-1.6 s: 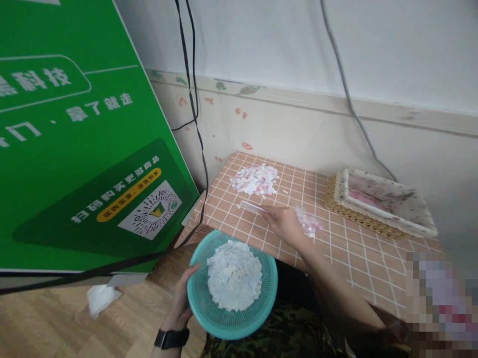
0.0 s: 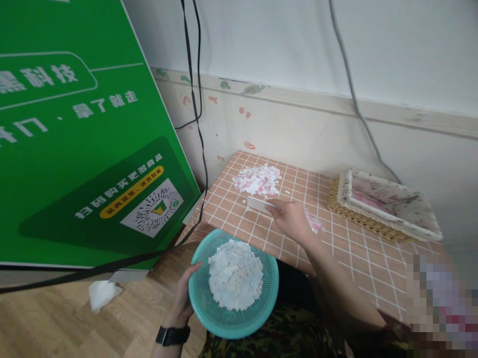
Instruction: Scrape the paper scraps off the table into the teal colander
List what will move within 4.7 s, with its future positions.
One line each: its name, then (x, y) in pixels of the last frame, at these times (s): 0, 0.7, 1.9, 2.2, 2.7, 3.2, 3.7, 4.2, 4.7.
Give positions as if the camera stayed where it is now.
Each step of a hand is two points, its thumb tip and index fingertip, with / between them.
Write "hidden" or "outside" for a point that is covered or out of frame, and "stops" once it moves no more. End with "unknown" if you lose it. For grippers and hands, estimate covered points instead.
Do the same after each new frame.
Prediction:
white plastic scraper: (260, 206) (255, 206) (263, 204) (260, 206) (264, 209) (264, 208) (259, 207) (247, 210) (252, 224)
right hand: (271, 207)/(265, 206) (266, 210)/(260, 205) (273, 206)/(265, 198) (268, 208)/(261, 199) (273, 207)/(266, 199) (272, 206)/(266, 198) (266, 208)/(266, 198) (257, 210)/(250, 201) (268, 229)/(260, 222)

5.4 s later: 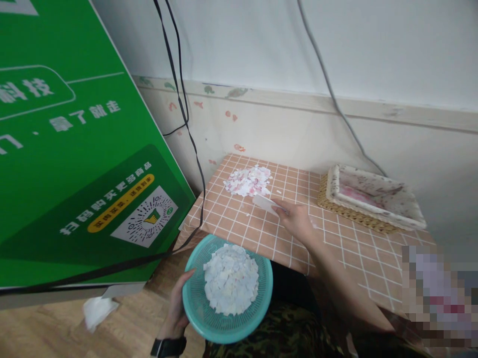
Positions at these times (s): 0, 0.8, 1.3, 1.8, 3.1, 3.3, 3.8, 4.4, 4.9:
white plastic scraper: (265, 204) (266, 206) (271, 245) (269, 243) (277, 240) (277, 240) (277, 241) (279, 246) (278, 242)
right hand: (278, 207)/(273, 199) (278, 206)/(271, 200) (252, 215)/(251, 212) (250, 215)/(248, 214) (253, 216)/(251, 216) (253, 216)/(251, 215) (253, 216)/(252, 215) (255, 218)/(255, 220) (259, 211)/(256, 213)

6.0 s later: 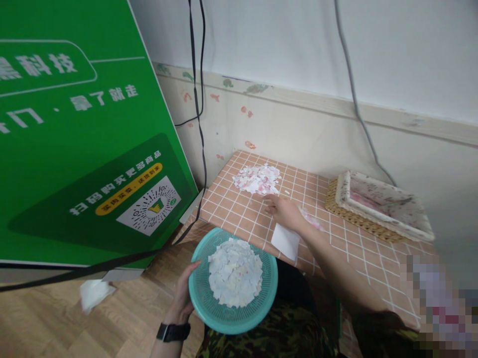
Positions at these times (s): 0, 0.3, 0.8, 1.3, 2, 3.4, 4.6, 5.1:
teal plastic colander: (233, 281) (233, 281) (233, 281) (233, 281) (233, 281) (229, 283) (237, 289) (244, 290)
white plastic scraper: (285, 241) (286, 240) (276, 238) (276, 240) (273, 237) (332, 309) (300, 223) (274, 200)
left hand: (203, 263)/(209, 261) (204, 263)/(209, 261) (203, 264)/(209, 262) (203, 263)/(208, 262) (202, 264)/(208, 262) (200, 267)/(203, 266) (211, 277)/(215, 273) (218, 275)/(222, 273)
right hand: (271, 208)/(264, 201) (265, 208)/(265, 210) (261, 205)/(259, 206) (263, 204)/(257, 206) (257, 204)/(262, 206) (304, 252)/(300, 257) (315, 227)/(308, 216) (282, 201)/(278, 194)

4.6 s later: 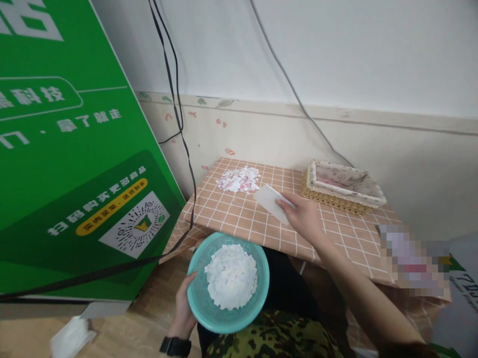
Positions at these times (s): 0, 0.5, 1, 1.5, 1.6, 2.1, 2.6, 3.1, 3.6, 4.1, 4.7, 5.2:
white plastic scraper: (273, 203) (252, 191) (246, 195) (237, 194) (234, 193) (221, 208) (244, 203) (291, 188) (289, 198) (269, 190) (267, 188) (265, 199)
right hand: (283, 202)/(279, 197) (258, 190)/(255, 186) (252, 193)/(249, 189) (245, 195)/(240, 191) (241, 196)/(236, 193) (236, 220)/(227, 211) (249, 216)/(243, 208) (297, 187)/(293, 182) (299, 196)/(295, 191) (274, 187)/(272, 187) (270, 182)/(268, 182) (272, 191)/(268, 191)

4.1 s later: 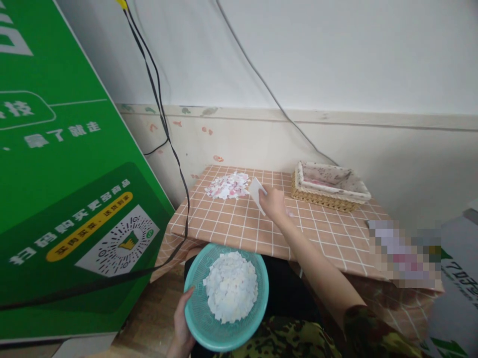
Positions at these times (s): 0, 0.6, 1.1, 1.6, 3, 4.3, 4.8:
white plastic scraper: (258, 194) (255, 192) (254, 203) (256, 200) (247, 208) (246, 210) (241, 202)
right hand: (262, 191)/(261, 191) (258, 185)/(256, 186) (260, 195)/(257, 195) (261, 194)/(258, 193) (251, 201)/(247, 201) (251, 202)/(249, 199) (247, 196)/(243, 193)

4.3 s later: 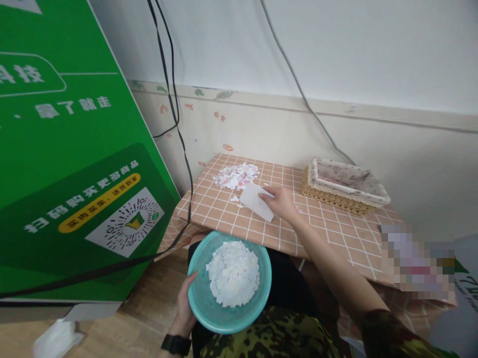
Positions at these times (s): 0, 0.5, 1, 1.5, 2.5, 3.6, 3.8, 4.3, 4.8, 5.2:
teal plastic colander: (229, 282) (229, 281) (229, 282) (229, 282) (229, 282) (229, 281) (229, 282) (228, 279) (219, 271) (216, 270)
white plastic scraper: (256, 202) (252, 194) (249, 194) (248, 197) (246, 197) (245, 199) (249, 201) (253, 206) (249, 206) (241, 199)
left hand: (200, 275)/(204, 272) (200, 275)/(204, 272) (200, 275)/(204, 271) (200, 274)/(203, 272) (199, 275)/(204, 272) (199, 275)/(203, 272) (199, 275)/(203, 272) (199, 274)/(203, 271) (189, 262)/(194, 259) (187, 258)/(192, 256)
right hand: (263, 194)/(260, 191) (258, 188)/(254, 185) (253, 185)/(250, 185) (253, 188)/(249, 187) (249, 189)/(246, 189) (248, 191)/(245, 193) (254, 193)/(251, 193) (257, 200)/(253, 197) (255, 197)/(252, 195) (247, 192)/(243, 191)

